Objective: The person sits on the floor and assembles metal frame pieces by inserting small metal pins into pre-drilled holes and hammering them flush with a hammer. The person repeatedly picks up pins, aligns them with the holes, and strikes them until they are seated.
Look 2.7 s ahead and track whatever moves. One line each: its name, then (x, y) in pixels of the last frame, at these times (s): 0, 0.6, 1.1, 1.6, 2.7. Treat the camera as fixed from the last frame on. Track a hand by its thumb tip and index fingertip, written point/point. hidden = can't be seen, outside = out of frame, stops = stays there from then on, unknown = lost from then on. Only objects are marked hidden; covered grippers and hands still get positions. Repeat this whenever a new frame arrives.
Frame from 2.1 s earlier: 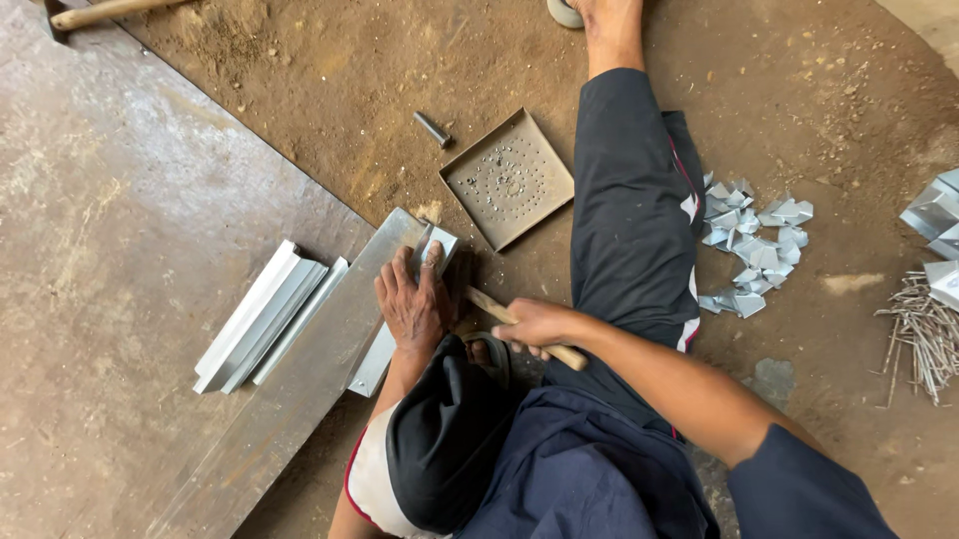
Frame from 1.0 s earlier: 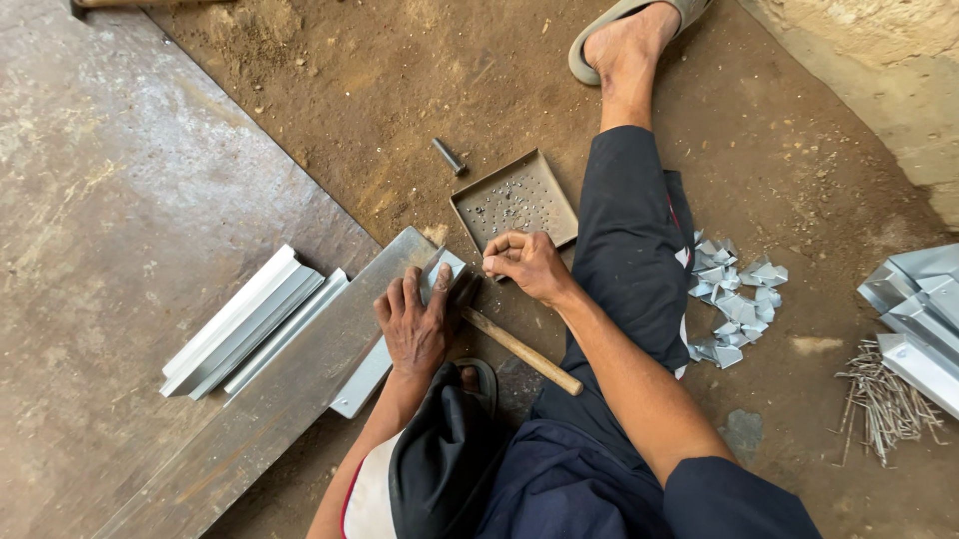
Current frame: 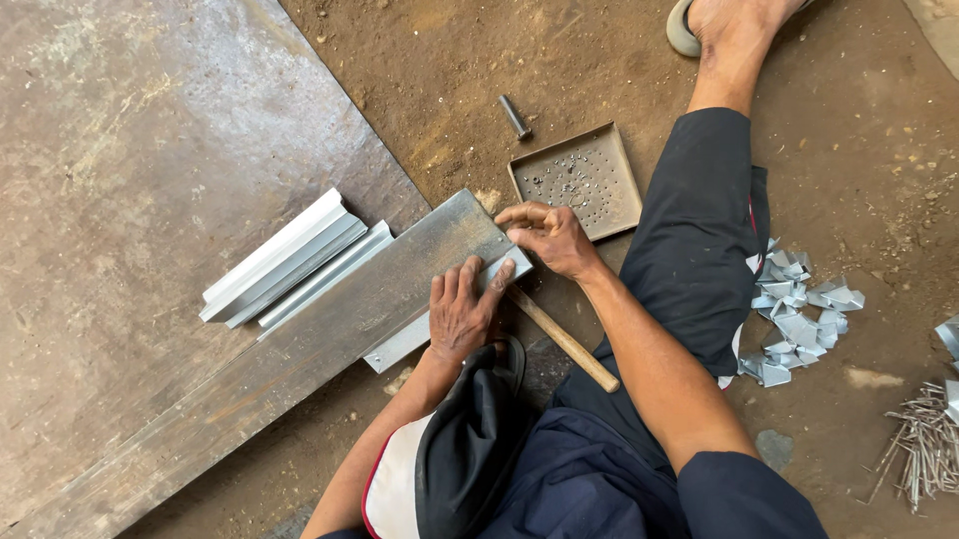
wooden-handled hammer: (554, 329) (554, 329) (554, 329) (571, 309) (566, 304)
folded metal frame piece: (439, 317) (426, 303) (457, 287) (469, 278) (469, 275)
left hand: (490, 294)/(508, 258) (502, 272)/(475, 220) (505, 267)/(498, 216) stops
right hand: (508, 237)/(500, 227) (504, 236)/(505, 215) (517, 266)/(534, 245) (578, 339)/(589, 362) (579, 319)/(568, 360)

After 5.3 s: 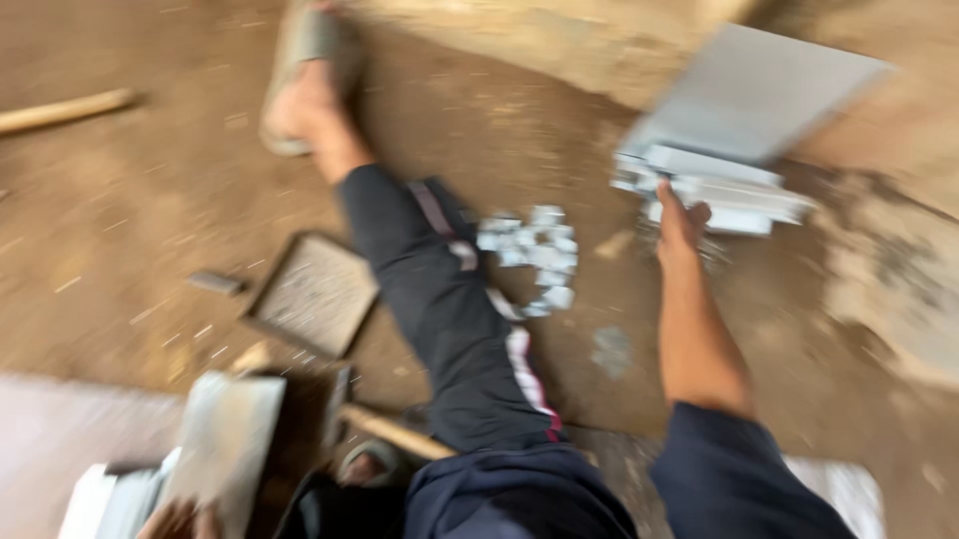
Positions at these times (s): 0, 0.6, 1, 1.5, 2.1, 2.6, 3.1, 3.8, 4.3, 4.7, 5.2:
small metal corner bracket: hidden hidden hidden hidden hidden hidden hidden (360, 401) (305, 428) (302, 440) (299, 443)
left hand: (193, 492)/(159, 485) outside outside outside/(154, 535) outside/(136, 538) outside (227, 503)/(214, 493) (283, 441)/(298, 418) (293, 435)/(293, 431) (268, 448)/(275, 403) (283, 453)/(275, 399)
right hand: (656, 173)/(695, 189) (352, 367)/(353, 368) (353, 362)/(352, 365) (507, 267)/(507, 264) (517, 310)/(510, 299) (517, 306)/(516, 311) (510, 290)/(513, 292) (389, 389)/(383, 390) (308, 446)/(287, 415) (311, 460)/(291, 434) (298, 470)/(285, 451)

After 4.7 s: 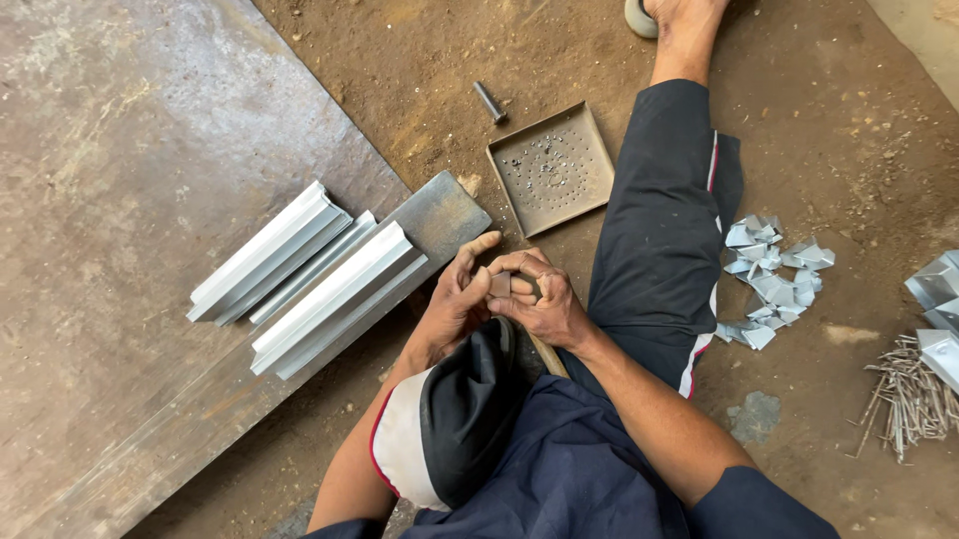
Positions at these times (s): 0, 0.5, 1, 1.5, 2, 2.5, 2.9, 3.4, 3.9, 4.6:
wooden-handled hammer: (545, 352) (545, 352) (545, 352) (545, 352) (545, 352) (545, 352) (545, 352) (563, 248) (529, 205) (518, 315)
folded metal frame piece: (337, 299) (337, 299) (341, 296) (397, 249) (394, 251) (391, 253) (399, 248) stops
small metal corner bracket: (501, 284) (499, 286) (507, 204) (480, 194) hidden hidden hidden hidden hidden hidden
left hand: (484, 271)/(495, 240) (493, 284)/(496, 237) (398, 279)/(370, 246) (450, 236)/(430, 206) (450, 233)/(433, 206) (450, 233)/(433, 207) (460, 230)/(437, 169) (465, 190)/(453, 157) (458, 194)/(451, 158) (461, 197)/(465, 169)
right hand: (494, 305)/(497, 274) (484, 305)/(487, 283) (510, 220)/(504, 191) (481, 209)/(467, 185) (479, 224)/(473, 190) (474, 230)/(471, 204) (498, 269)/(521, 266) (544, 269)/(554, 281) (523, 225)/(539, 244) (545, 195)/(543, 200)

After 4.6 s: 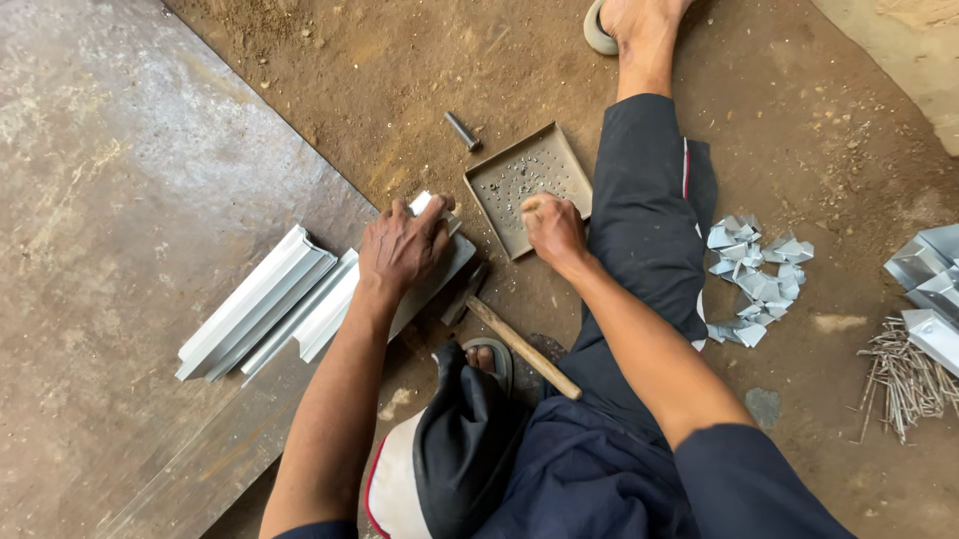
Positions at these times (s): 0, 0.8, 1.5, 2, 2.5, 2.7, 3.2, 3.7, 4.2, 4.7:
wooden-handled hammer: (514, 340) (514, 340) (514, 340) (514, 340) (514, 340) (502, 330) (484, 256) (476, 248) (459, 242) (486, 222)
folded metal frame piece: (382, 281) (375, 279) (383, 272) (375, 263) (387, 273) stops
tiny metal pin: hidden hidden (456, 242) (444, 220) hidden hidden hidden hidden hidden (439, 215)
left hand: (443, 229)/(444, 201) (455, 221)/(446, 202) (431, 195)/(445, 206) (409, 177)/(431, 194) (428, 198)/(435, 193) (426, 191)/(437, 196) (429, 186)/(448, 196) (429, 184)/(449, 196) (428, 181)/(451, 193) (427, 174)/(447, 184)
right hand: (526, 217)/(525, 221) (528, 187)/(535, 204) (463, 240)/(461, 233) (447, 227)/(450, 210) (486, 317)/(506, 303) (503, 362)/(520, 347) (507, 288)/(515, 306) (498, 282)/(515, 307) (480, 277)/(492, 294) (504, 262)/(513, 290)

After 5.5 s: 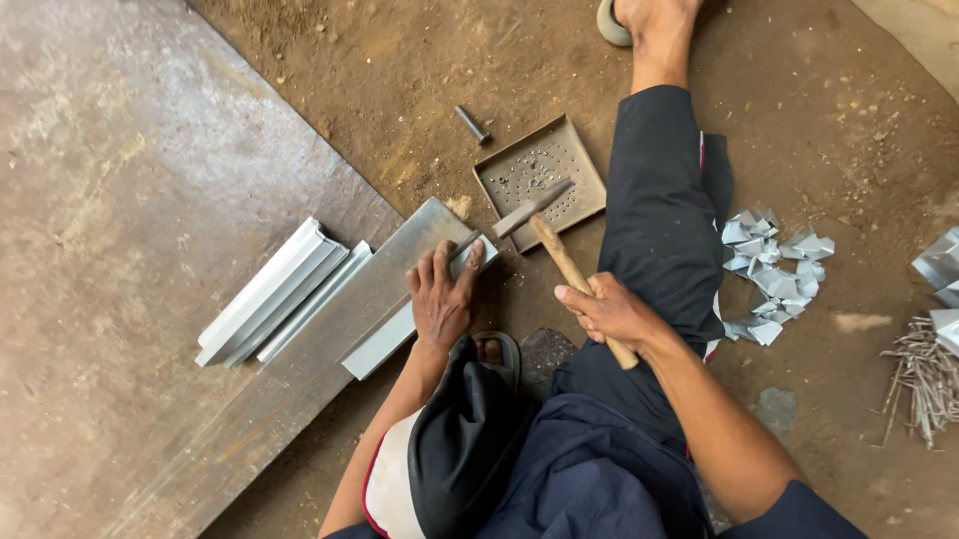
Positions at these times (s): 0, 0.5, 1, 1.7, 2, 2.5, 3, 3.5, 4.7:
wooden-handled hammer: (566, 266) (574, 272) (537, 332) (537, 332) (537, 332) (537, 332) (537, 332) (537, 332) (526, 287)
tiny metal pin: hidden hidden hidden (522, 235) (505, 238) (476, 243) (478, 236) hidden hidden
left hand: (463, 276)/(477, 241) (467, 270)/(475, 238) (476, 273)/(479, 242) (471, 271)/(477, 240) (472, 278)/(482, 248) (473, 296)/(490, 264) (467, 276)/(471, 243) (484, 271)/(474, 212) (482, 267)/(474, 213)
right hand: (558, 290)/(584, 314) (562, 298)/(594, 319) (529, 240)/(534, 248) (524, 225)/(523, 225) (508, 235)/(506, 226) (482, 242)/(475, 235) (478, 240)/(478, 223) (476, 237)/(477, 208) (545, 311)/(551, 321)

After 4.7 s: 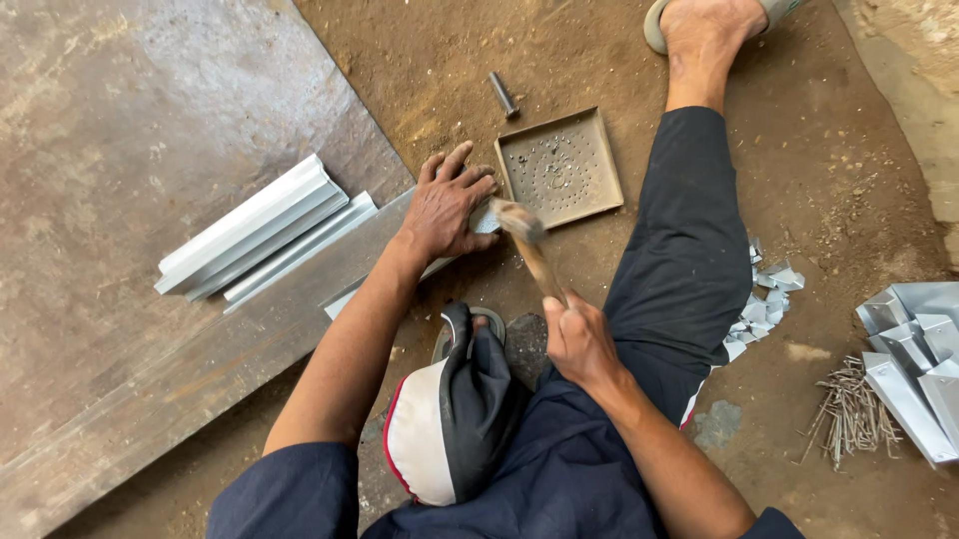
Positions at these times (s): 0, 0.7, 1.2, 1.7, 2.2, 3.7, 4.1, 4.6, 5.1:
wooden-handled hammer: (539, 269) (576, 252) (808, 370) (593, 301) (599, 333) stops
folded metal frame piece: (420, 265) (423, 258) (422, 259) (423, 260) (476, 255) (374, 271) stops
small metal corner bracket: hidden hidden hidden hidden hidden hidden hidden (777, 318) (502, 284)
left hand: (489, 243)/(492, 186) (488, 242)/(490, 186) (490, 241)/(490, 183) (492, 242)/(484, 179) (465, 255)/(466, 231) (406, 197)/(365, 153) (391, 193)/(355, 158) (377, 192)/(354, 169) (497, 284)/(509, 273)
right hand: (552, 297)/(553, 307) (588, 304)/(567, 323) (645, 348)/(628, 349) (570, 333)/(582, 356) (504, 287)/(526, 246) (747, 338)/(748, 338) (704, 313)/(719, 314) (771, 308)/(777, 303) (505, 286)/(501, 272)

